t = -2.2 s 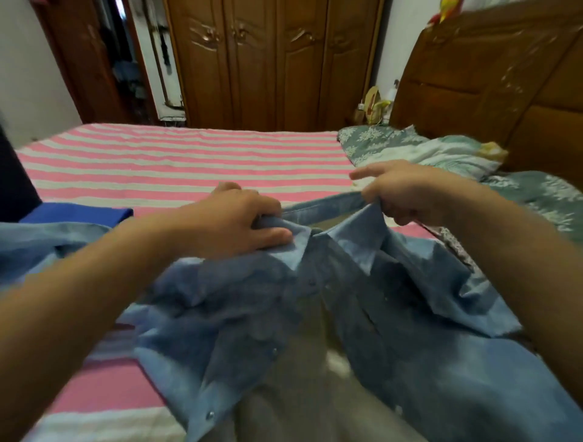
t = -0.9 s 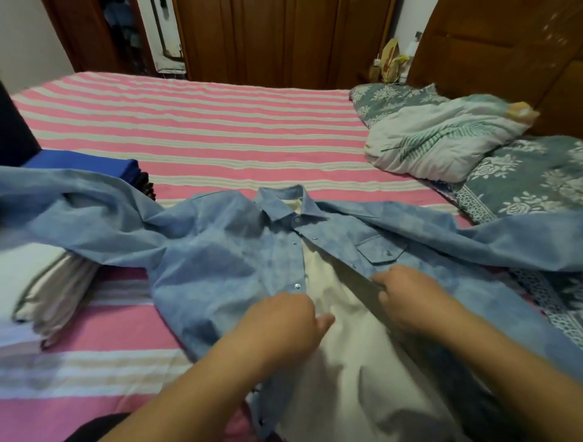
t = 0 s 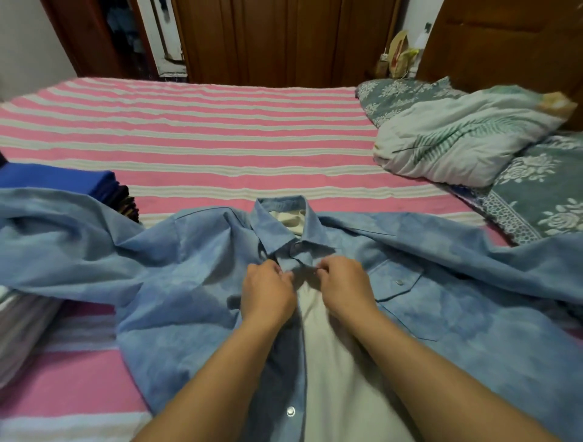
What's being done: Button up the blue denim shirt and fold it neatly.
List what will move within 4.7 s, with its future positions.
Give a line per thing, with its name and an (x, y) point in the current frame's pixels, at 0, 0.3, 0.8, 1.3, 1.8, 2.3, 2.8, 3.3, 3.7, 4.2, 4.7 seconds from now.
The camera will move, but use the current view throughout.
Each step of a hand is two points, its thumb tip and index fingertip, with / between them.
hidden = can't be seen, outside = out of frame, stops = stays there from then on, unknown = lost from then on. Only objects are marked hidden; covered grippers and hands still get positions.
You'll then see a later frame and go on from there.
blue denim shirt: (310, 342) (307, 348) (306, 361) (301, 362) (308, 337) (313, 345) (303, 336) (305, 339) (301, 336) (326, 340) (311, 341)
left hand: (290, 267)/(282, 278) (295, 268)/(287, 288) (296, 279)/(301, 283) (294, 289)/(295, 287) (279, 282)/(280, 257) (293, 286)/(275, 304) (284, 278)/(287, 284) (289, 282)/(296, 279) (278, 284)/(285, 277) (301, 333)/(282, 334) (288, 339)/(290, 343)
right hand: (323, 268)/(319, 277) (319, 261)/(316, 264) (306, 276)/(300, 271) (303, 298)/(297, 292) (333, 314)/(331, 258) (337, 319)/(332, 281) (308, 263)/(302, 256) (295, 276)/(288, 275) (309, 296)/(293, 271) (379, 350)/(349, 329) (340, 312)/(318, 317)

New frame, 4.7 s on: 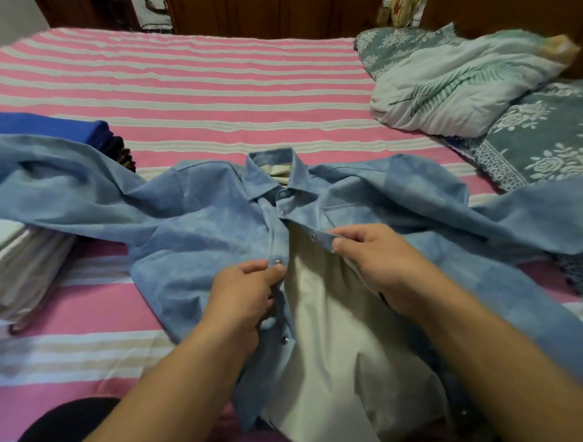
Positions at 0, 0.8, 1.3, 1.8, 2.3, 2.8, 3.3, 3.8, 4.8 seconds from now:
blue denim shirt: (305, 269) (293, 269) (290, 276) (295, 283) (295, 282) (295, 277) (310, 211) (322, 227) (333, 243)
left hand: (285, 270)/(286, 272) (286, 267)/(294, 278) (294, 254)/(290, 264) (287, 251)/(289, 277) (290, 256)/(275, 285) (231, 183)/(226, 176) (282, 115)/(266, 87) (260, 308)/(241, 301) (245, 327)/(205, 299)
right hand: (331, 243)/(311, 246) (303, 262)/(287, 252) (297, 296)/(290, 273) (301, 313)/(293, 271) (298, 298)/(291, 275) (336, 189)/(337, 181) (364, 113)/(373, 88) (338, 289)/(348, 240) (420, 299)/(412, 288)

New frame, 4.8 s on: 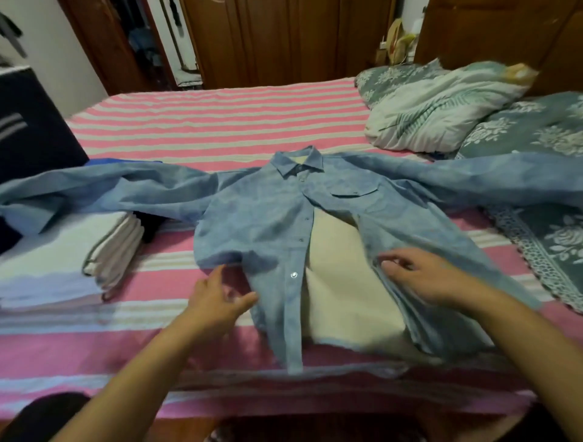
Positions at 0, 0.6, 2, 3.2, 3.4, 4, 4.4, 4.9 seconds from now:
blue denim shirt: (319, 232) (311, 244) (318, 252) (312, 233) (309, 235) (309, 240) (306, 241) (304, 240)
left hand: (257, 293)/(230, 279) (242, 313)/(221, 330) (306, 291)/(311, 287) (310, 235)/(305, 232) (307, 235)/(303, 231) (306, 237)/(304, 232) (304, 238)/(300, 232) (302, 243)/(294, 236)
right hand: (383, 269)/(381, 265) (355, 308)/(342, 280) (357, 266)/(349, 268) (319, 221)/(318, 225) (315, 227)/(314, 230) (311, 230)/(307, 231) (315, 237)/(304, 237) (309, 239)/(308, 243)

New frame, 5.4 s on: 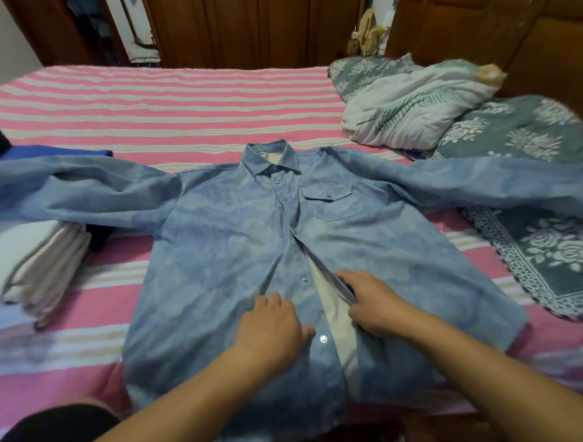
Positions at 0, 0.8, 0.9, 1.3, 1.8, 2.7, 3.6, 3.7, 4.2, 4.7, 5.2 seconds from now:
left hand: (313, 327)/(285, 311) (312, 276)/(282, 270) (313, 278)/(283, 271) (288, 270)/(283, 272) (298, 285)/(297, 285) (298, 290)/(292, 289) (316, 345)/(297, 348) (303, 338)/(288, 350) (286, 335)/(292, 340) (294, 329)/(284, 337) (291, 324)/(290, 346)
right hand: (356, 308)/(331, 283) (318, 281)/(323, 273) (320, 276)/(322, 276) (325, 274)/(325, 274) (315, 270)/(318, 276) (301, 282)/(296, 289) (366, 339)/(358, 333) (370, 336)/(361, 334) (327, 344)/(314, 337) (332, 339)/(318, 322) (310, 341)/(295, 329)

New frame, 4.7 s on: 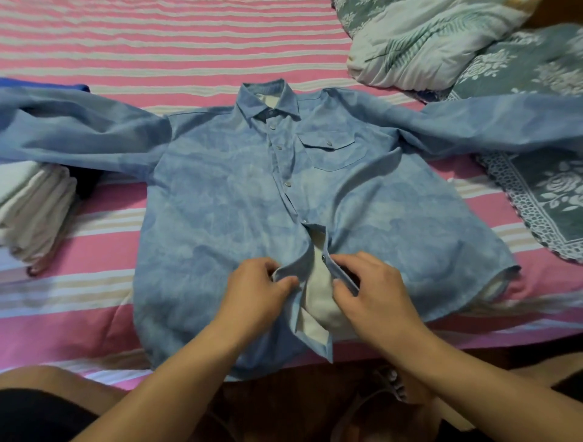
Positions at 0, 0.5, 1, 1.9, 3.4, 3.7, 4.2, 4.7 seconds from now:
blue denim shirt: (297, 200) (294, 201) (296, 203) (301, 209) (280, 165) outside hidden hidden
left hand: (297, 273)/(287, 280) (295, 267)/(293, 288) (298, 268)/(294, 297) (157, 293)/(139, 311) (208, 140)/(197, 141) outside unknown
right hand: (336, 281)/(322, 265) (314, 283)/(299, 272) (317, 305)/(308, 291) (450, 244)/(477, 247) (313, 58)/(325, 51) outside unknown

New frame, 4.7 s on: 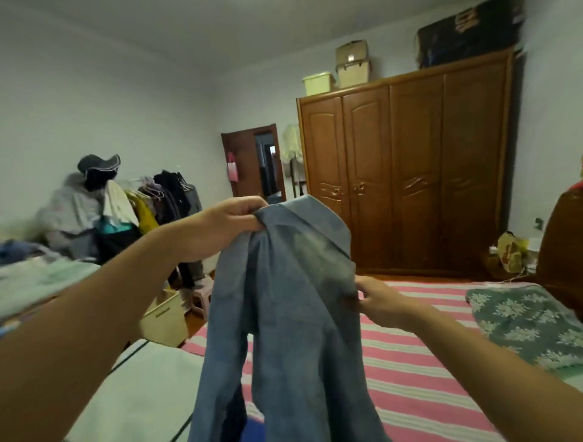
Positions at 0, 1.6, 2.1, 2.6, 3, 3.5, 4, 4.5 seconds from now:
blue denim shirt: (291, 351) outside outside outside outside outside outside outside
left hand: (264, 225)/(272, 224) (296, 413)/(322, 413) (300, 336)/(329, 323) (290, 330)/(320, 301) (269, 266)/(285, 261) outside (322, 417)/(323, 420) outside
right hand: (338, 298)/(329, 290) outside outside outside outside outside outside outside

